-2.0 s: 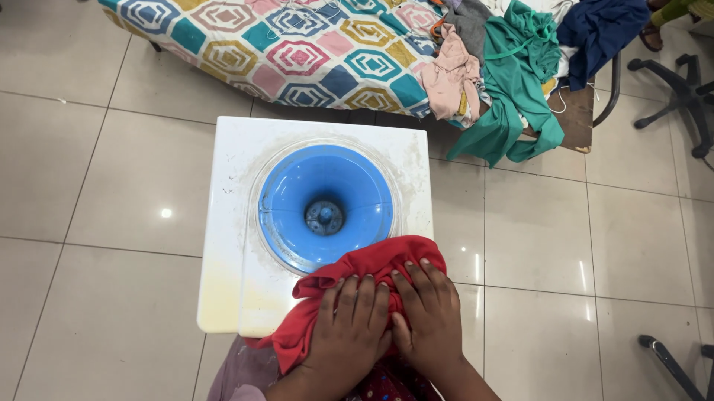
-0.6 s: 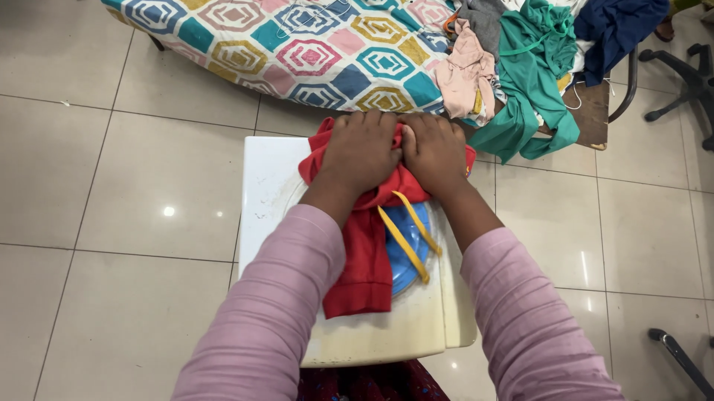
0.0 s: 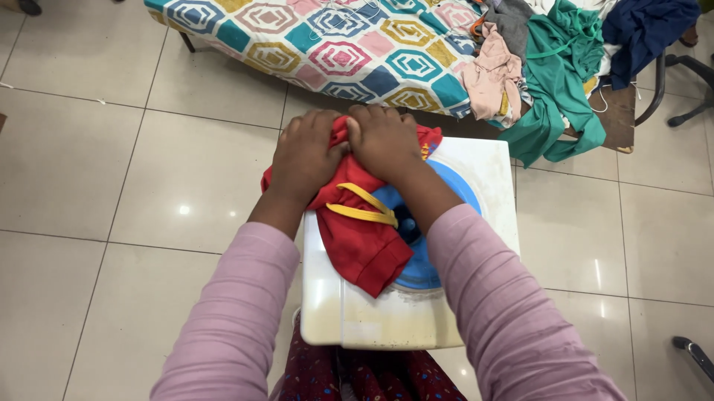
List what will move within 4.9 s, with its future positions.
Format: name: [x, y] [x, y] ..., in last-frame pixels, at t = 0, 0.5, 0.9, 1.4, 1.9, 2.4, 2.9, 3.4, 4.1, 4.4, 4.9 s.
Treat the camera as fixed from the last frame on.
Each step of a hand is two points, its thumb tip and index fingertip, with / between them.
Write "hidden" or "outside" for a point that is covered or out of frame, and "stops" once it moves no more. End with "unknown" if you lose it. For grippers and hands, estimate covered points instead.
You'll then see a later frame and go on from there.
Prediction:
red pants with yellow drawstring: [351, 192] [332, 204] [320, 252] [330, 278] [364, 291] [401, 297] [417, 283] [437, 252] [425, 210] [410, 203] [379, 196]
left hand: [347, 147]/[335, 115] [314, 184]/[303, 149] [303, 243]/[292, 208] [327, 308]/[319, 269] [374, 324]/[373, 283] [418, 327]/[430, 287] [452, 315]/[456, 277] [471, 253]/[471, 217] [452, 167]/[453, 139] [425, 142]/[421, 127] [383, 150]/[370, 125]
right hand: [350, 125]/[354, 111] [314, 162]/[319, 131] [302, 223]/[306, 190] [331, 299]/[335, 258] [381, 315]/[390, 276] [429, 317]/[444, 276] [460, 293]/[458, 259] [478, 227]/[468, 205] [464, 147]/[456, 130] [439, 123]/[435, 121] [379, 117]/[380, 127]

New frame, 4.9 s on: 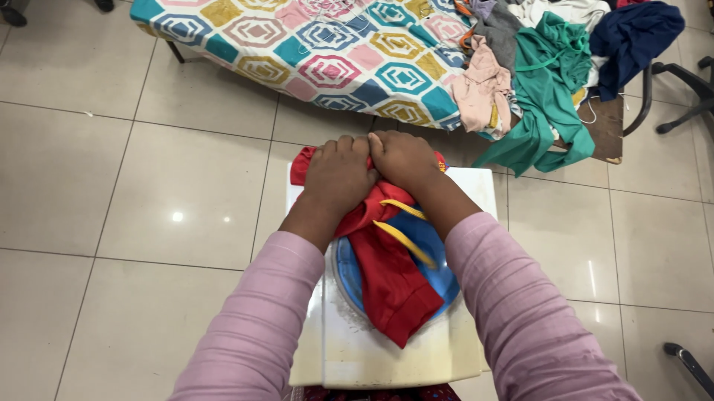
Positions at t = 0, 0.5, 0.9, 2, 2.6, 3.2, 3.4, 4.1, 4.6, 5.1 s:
red pants with yellow drawstring: [374, 217] [354, 231] [343, 230] [318, 298] [326, 308] [391, 317] [416, 322] [430, 308] [440, 274] [448, 243]
left hand: [377, 171]/[364, 145] [334, 194]/[324, 150] [328, 209]/[312, 161] [304, 319]/[288, 265] [342, 363]/[326, 310] [394, 359]/[405, 316] [425, 358]/[440, 320] [464, 327]/[466, 274] [475, 247]/[472, 200] [460, 205]/[455, 155]
right hand: [373, 137]/[374, 146] [329, 158]/[337, 135] [316, 176]/[325, 144] [292, 292]/[298, 253] [328, 351]/[336, 302] [391, 364]/[418, 316] [421, 368]/[449, 322] [467, 315]/[476, 274] [475, 239]/[480, 205] [469, 180]/[466, 153]

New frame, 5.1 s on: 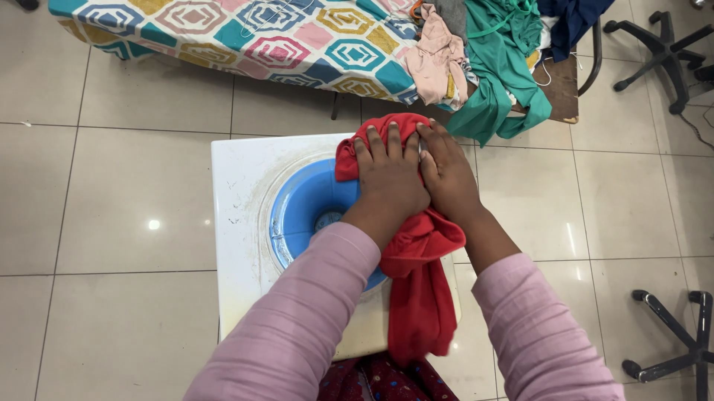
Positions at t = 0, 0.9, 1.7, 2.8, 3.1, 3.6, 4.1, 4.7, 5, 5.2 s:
red pants with yellow drawstring: [411, 223] [337, 207] [285, 235] [265, 312] [285, 305] [323, 315] [374, 323] [353, 279] [358, 272] [372, 266]
left hand: [419, 183]/[410, 131] [326, 152]/[309, 133] [257, 197]/[222, 150] [249, 340]/[227, 285] [281, 360]/[259, 305] [330, 365]/[320, 313] [368, 352]/[381, 315] [358, 327]/[325, 260] [371, 317]/[340, 254] [389, 304]/[354, 244]
right hand: [425, 156]/[420, 128] [306, 115]/[317, 126] [227, 171]/[245, 136] [234, 323]/[239, 281] [267, 357]/[274, 306] [327, 361]/[333, 319] [374, 342]/[388, 318] [332, 299]/[345, 249] [357, 282]/[348, 246] [373, 265]/[358, 236]

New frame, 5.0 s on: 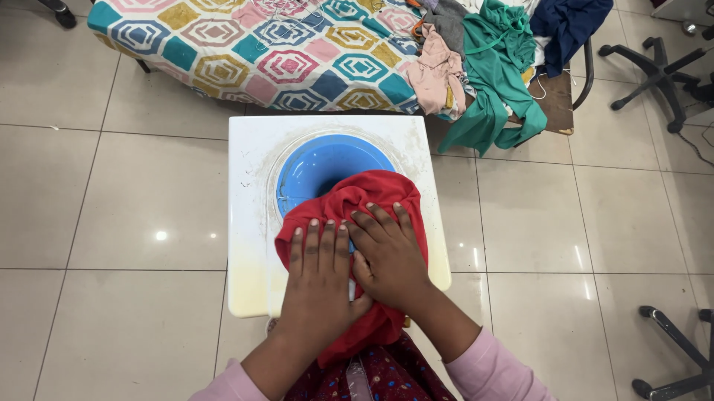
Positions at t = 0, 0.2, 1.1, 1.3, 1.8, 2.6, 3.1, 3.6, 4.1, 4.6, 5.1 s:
red pants with yellow drawstring: [357, 245] [369, 241] [392, 222] [386, 231] [322, 264] [302, 228] [298, 215] [317, 207] [340, 216] [339, 244] [336, 258]
left hand: [368, 288]/[340, 227] [385, 277]/[353, 220] [404, 228]/[360, 178] [392, 241]/[366, 183] [312, 248]/[325, 223] [332, 273]/[297, 184] [343, 215]/[316, 134] [352, 182]/[365, 127] [359, 224]/[339, 147] [349, 249]/[359, 230] [248, 228]/[278, 202]
right hand: [355, 255]/[348, 222] [371, 240]/[357, 214] [383, 193]/[368, 182] [385, 198]/[371, 180] [326, 245]/[339, 227] [304, 244]/[303, 197] [319, 195]/[321, 153] [351, 185]/[368, 146] [377, 211]/[400, 186] [353, 264]/[362, 200] [487, 221]/[449, 183]

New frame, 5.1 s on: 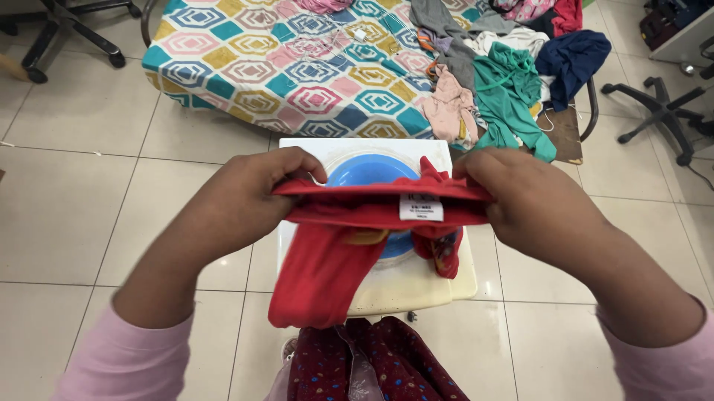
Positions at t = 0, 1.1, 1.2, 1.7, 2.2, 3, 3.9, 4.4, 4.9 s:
red pants with yellow drawstring: [363, 228] [406, 160] [393, 151] [422, 196] [433, 69] [481, 294] [385, 217] [410, 242] [431, 239]
left hand: [291, 199]/[317, 179] [368, 33]/[372, 43] [383, 50]/[385, 30] [463, 164]/[456, 70] [381, 159]/[344, 95] [373, 264]/[374, 204] [339, 280]/[329, 215] [405, 313]/[417, 240] [440, 310]/[452, 240]
right hand: [493, 200]/[460, 166] [556, 62]/[543, 82] [531, 25]/[504, 15] [461, 161]/[474, 56] [535, 181]/[537, 102] [612, 362]/[594, 344] [365, 301]/[372, 215] [422, 313]/[417, 266] [406, 309]/[434, 262]

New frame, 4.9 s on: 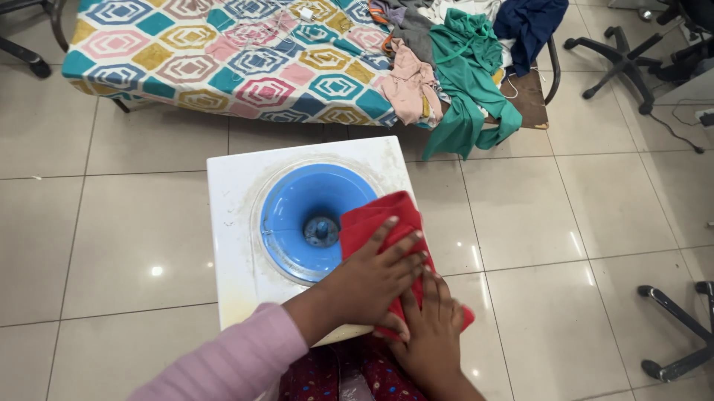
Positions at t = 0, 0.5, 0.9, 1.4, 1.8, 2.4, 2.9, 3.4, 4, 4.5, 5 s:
red pants with yellow drawstring: [396, 256] [393, 218] [364, 180] [323, 169] [276, 175] [260, 246] [311, 321] [368, 305] [369, 254] [355, 172] [302, 174]
left hand: [410, 338]/[417, 256] [428, 246]/[414, 189] [400, 169]/[376, 141] [317, 144]/[300, 153] [268, 168]/[262, 143] [259, 261]/[245, 226] [329, 386]/[310, 296] [412, 356]/[405, 276] [422, 282]/[418, 212] [393, 192]/[381, 126] [334, 177]/[303, 137]
right hand: [378, 331]/[403, 278] [385, 258]/[402, 213] [368, 197]/[374, 152] [317, 183]/[312, 151] [276, 208]/[272, 167] [272, 295]/[261, 252] [353, 360]/[312, 321] [407, 332]/[392, 297] [405, 269]/[394, 234] [381, 185]/[373, 151] [327, 176]/[308, 148]

